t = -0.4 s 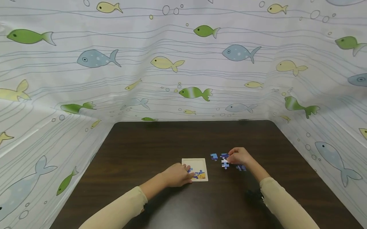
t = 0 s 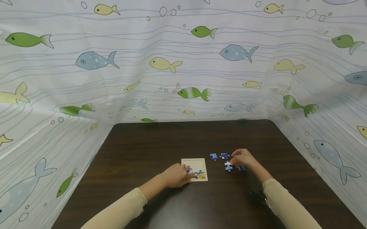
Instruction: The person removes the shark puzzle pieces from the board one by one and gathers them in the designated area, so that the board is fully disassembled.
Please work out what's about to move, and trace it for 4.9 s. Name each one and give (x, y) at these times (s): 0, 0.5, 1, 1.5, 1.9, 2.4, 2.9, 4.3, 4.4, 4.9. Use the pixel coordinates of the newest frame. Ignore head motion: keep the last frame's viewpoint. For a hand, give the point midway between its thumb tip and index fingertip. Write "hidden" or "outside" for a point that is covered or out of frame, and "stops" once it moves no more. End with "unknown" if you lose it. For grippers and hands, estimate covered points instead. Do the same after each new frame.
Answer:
pink and blue puzzle piece: (190, 170) (190, 170) (190, 170) (190, 170) (190, 170) (190, 170) (188, 169) (191, 165) (195, 165) (213, 164)
left hand: (190, 180) (190, 181) (191, 181) (190, 181) (190, 178) (182, 183) stops
right hand: (229, 161) (229, 162) (229, 162) (229, 161) (217, 159) (194, 164) (188, 167) (192, 163) (197, 161) (214, 162)

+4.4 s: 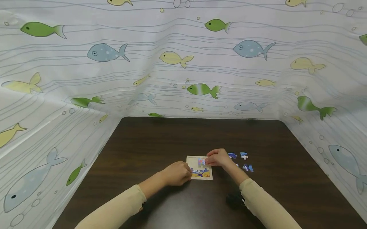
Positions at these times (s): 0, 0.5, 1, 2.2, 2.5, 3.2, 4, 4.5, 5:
pink and blue puzzle piece: (202, 163) (220, 163) (221, 165) (222, 168) (222, 168) hidden hidden hidden hidden
left hand: (187, 181) (185, 180) (185, 180) (185, 180) (184, 180) (196, 178) stops
right hand: (203, 159) (221, 161) (223, 164) (224, 165) (224, 166) (208, 166) (204, 167) stops

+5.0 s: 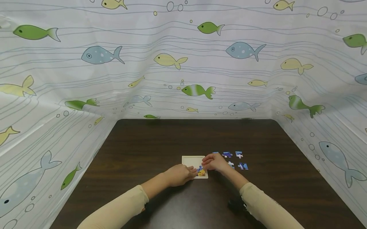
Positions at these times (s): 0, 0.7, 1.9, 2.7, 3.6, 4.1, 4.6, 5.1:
orange and blue corner puzzle piece: (202, 172) (207, 171) (248, 178) stops
right hand: (200, 166) (205, 167) (246, 174) (246, 174) (233, 166) (218, 165) (202, 168) (196, 170)

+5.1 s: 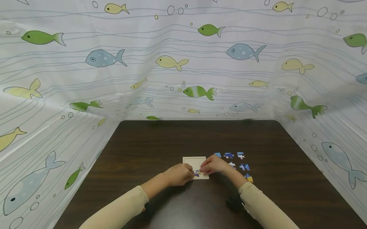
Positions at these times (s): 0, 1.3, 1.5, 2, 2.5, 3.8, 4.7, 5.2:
blue, white and yellow edge puzzle piece: (197, 173) (197, 173) (197, 173) (196, 173) (204, 170) (234, 178) stops
right hand: (198, 171) (197, 168) (197, 169) (195, 170) (205, 166) (235, 174) (237, 175) (228, 170)

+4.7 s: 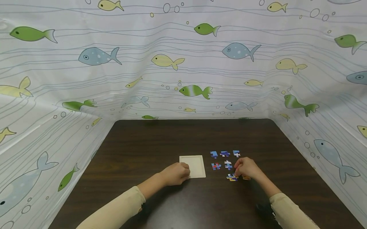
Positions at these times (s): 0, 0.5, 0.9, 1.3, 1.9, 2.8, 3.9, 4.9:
blue and pale yellow corner puzzle piece: hidden hidden hidden (187, 172) (186, 171) (185, 172) (213, 173) (218, 179)
right hand: (233, 173) (225, 168) (203, 166) (190, 168) (186, 167) (184, 167) (213, 168) (219, 173)

